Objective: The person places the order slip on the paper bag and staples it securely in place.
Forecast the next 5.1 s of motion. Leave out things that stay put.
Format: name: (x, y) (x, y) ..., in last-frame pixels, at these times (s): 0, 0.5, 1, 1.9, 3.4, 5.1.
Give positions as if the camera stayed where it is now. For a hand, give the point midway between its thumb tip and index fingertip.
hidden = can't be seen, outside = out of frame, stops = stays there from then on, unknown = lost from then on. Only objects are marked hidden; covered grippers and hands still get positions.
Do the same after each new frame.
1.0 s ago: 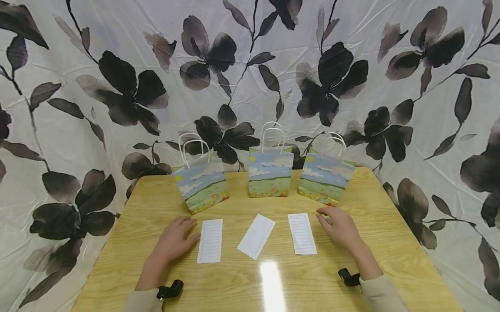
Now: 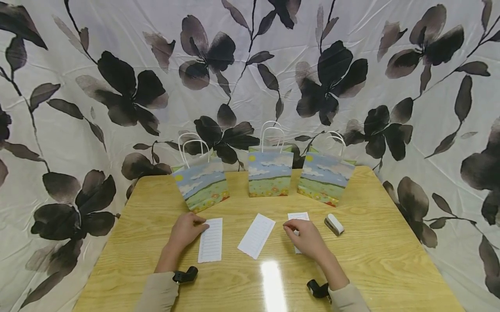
white paper order slip: (211, 240) (209, 241) (210, 239) (207, 232) (201, 193) (201, 181)
left hand: (202, 222) (200, 222) (200, 223) (196, 210) (183, 184) (182, 164)
right hand: (275, 226) (269, 231) (267, 232) (246, 226) (212, 161) (201, 163)

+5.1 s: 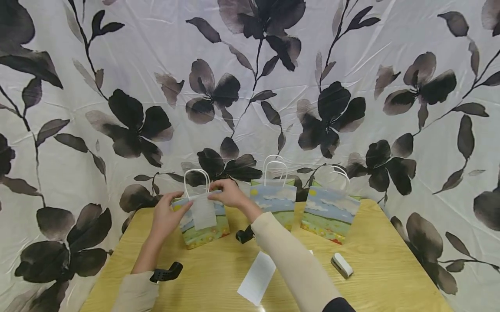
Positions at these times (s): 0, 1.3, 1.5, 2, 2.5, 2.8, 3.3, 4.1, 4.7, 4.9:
right hand: (203, 192) (200, 194) (200, 194) (202, 189) (243, 202) (279, 211) (326, 232) (334, 258) stops

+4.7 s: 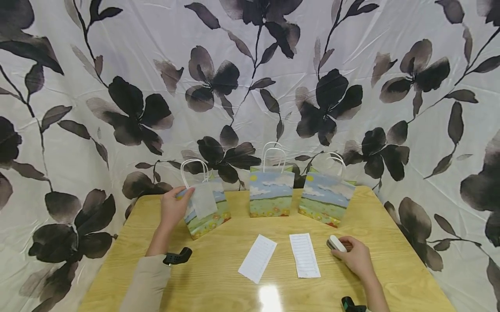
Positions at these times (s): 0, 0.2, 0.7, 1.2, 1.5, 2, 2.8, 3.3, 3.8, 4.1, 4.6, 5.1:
small white stapler: (337, 245) (337, 244) (330, 236) (309, 217) (285, 208) (244, 194) (212, 179) (204, 181) (202, 181) (201, 180) (201, 182) (202, 184)
right hand: (326, 242) (326, 242) (318, 235) (296, 213) (274, 201) (230, 193) (197, 179) (193, 183) stops

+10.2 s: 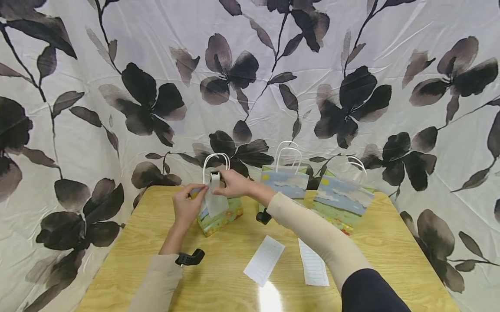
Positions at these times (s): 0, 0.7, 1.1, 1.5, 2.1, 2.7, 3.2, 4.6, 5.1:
small white stapler: (215, 180) (215, 183) (214, 184) (214, 182) (217, 180) (236, 179) (282, 210) (357, 245) (361, 251)
left hand: (200, 186) (200, 188) (200, 188) (199, 188) (200, 187) (201, 185) (199, 185) (204, 234) (226, 246)
right hand: (206, 186) (205, 188) (204, 188) (203, 187) (204, 183) (220, 179) (265, 208) (340, 240) (344, 246)

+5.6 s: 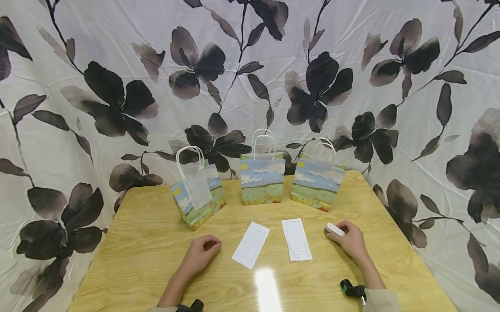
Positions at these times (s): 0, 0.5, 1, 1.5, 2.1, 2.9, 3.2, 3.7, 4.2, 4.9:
white paper order slip: (251, 244) (251, 244) (251, 244) (251, 245) (253, 245) (253, 239) (255, 225) (259, 203) (260, 184) (260, 176)
left hand: (215, 241) (223, 240) (235, 230) (247, 221) (248, 223) (244, 214) (245, 203) (248, 184) (248, 169) (248, 163)
right hand: (323, 229) (321, 227) (316, 221) (305, 218) (288, 223) (274, 217) (272, 206) (272, 184) (272, 161) (264, 158)

